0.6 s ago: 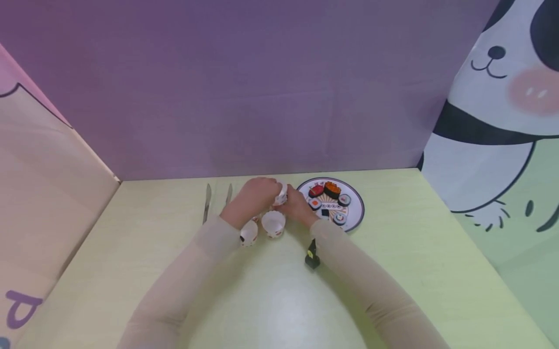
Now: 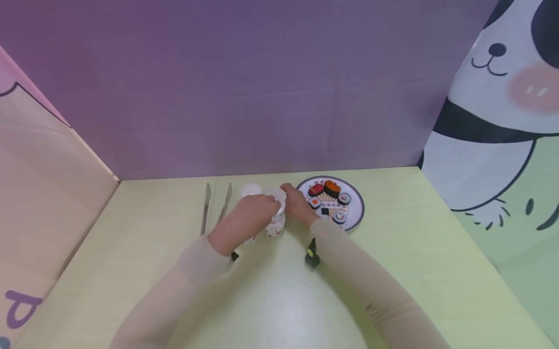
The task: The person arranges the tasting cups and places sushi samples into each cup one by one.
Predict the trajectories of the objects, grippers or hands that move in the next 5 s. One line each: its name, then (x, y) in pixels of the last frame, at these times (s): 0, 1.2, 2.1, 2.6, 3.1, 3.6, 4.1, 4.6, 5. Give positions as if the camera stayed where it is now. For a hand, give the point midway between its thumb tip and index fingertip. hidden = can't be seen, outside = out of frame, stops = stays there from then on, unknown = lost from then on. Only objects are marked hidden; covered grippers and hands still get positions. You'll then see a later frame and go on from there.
white paper tasting cup: (275, 209) (273, 242) stops
left hand: (270, 212) (274, 250) (271, 247) (269, 245) (264, 241) (252, 230) (239, 226) (227, 219) (217, 215)
right hand: (280, 195) (276, 198) (276, 192) (278, 190) (282, 187) (296, 187) (315, 188) (342, 190) (358, 193)

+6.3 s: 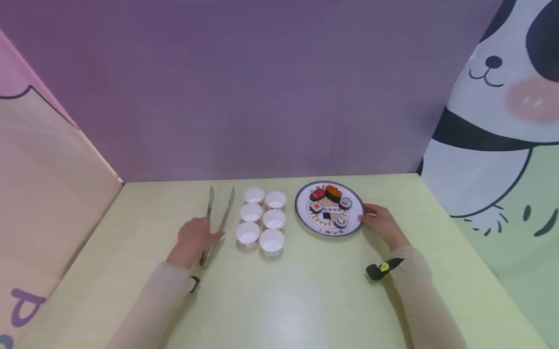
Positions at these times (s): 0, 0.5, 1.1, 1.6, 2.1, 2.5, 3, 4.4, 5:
metal tongs: (216, 224) (218, 221) (214, 213) (211, 208) (213, 205) (218, 198) (234, 201) (282, 209) (286, 210)
left hand: (218, 235) (219, 236) (206, 231) (202, 222) (204, 217) (208, 209) (225, 211) (271, 217) (277, 222)

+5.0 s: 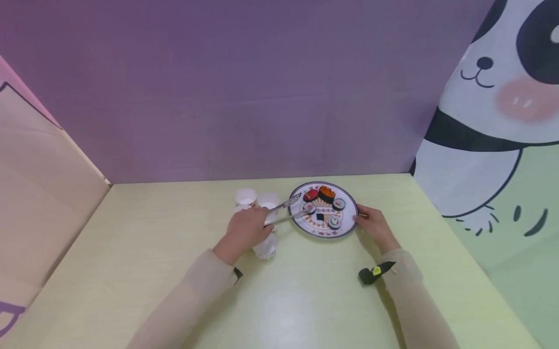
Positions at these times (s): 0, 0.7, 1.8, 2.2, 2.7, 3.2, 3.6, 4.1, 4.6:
metal tongs: (278, 213) (286, 213) (288, 214) (281, 210) (267, 207) (253, 205) (249, 208) stops
sushi roll with orange center: (309, 208) (309, 208) (309, 207) (304, 203) (290, 197) (275, 192) (270, 195) stops
left hand: (270, 224) (279, 223) (280, 223) (275, 220) (261, 216) (245, 216) (239, 220) stops

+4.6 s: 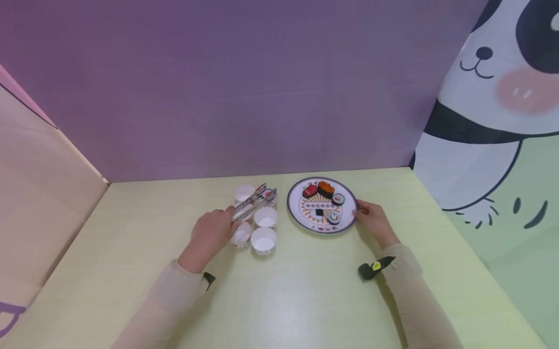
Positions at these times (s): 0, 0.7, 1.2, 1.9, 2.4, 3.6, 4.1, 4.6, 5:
metal tongs: (246, 207) (247, 207) (247, 207) (270, 211) (288, 216) (298, 220) (292, 217) (271, 209) (252, 205)
black and white sushi piece: (319, 212) (319, 212) (319, 212) (319, 212) (319, 212) (319, 212) (314, 206) (291, 197) (272, 192)
left hand: (237, 221) (237, 221) (238, 220) (262, 220) (278, 230) (288, 233) (283, 228) (264, 221) (244, 221)

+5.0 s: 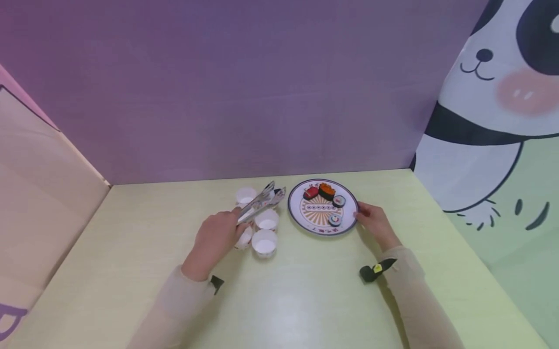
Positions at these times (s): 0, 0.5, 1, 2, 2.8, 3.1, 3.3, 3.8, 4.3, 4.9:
metal tongs: (253, 207) (239, 205) (228, 206) stops
black and white sushi piece: (273, 194) (260, 191) (248, 191) (245, 193) (245, 193) (245, 193) (245, 193) (246, 194) (246, 196) (249, 200)
left hand: (245, 223) (231, 223) (222, 221) stops

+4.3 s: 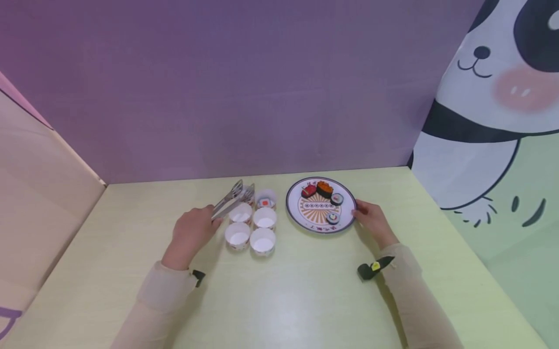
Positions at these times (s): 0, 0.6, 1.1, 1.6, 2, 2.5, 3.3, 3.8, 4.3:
metal tongs: (225, 205) (226, 205) (240, 205) (267, 212) (287, 217) (303, 226) (312, 226) stops
left hand: (218, 218) (219, 218) (231, 216) (259, 222) (277, 227) (293, 236) (303, 239) stops

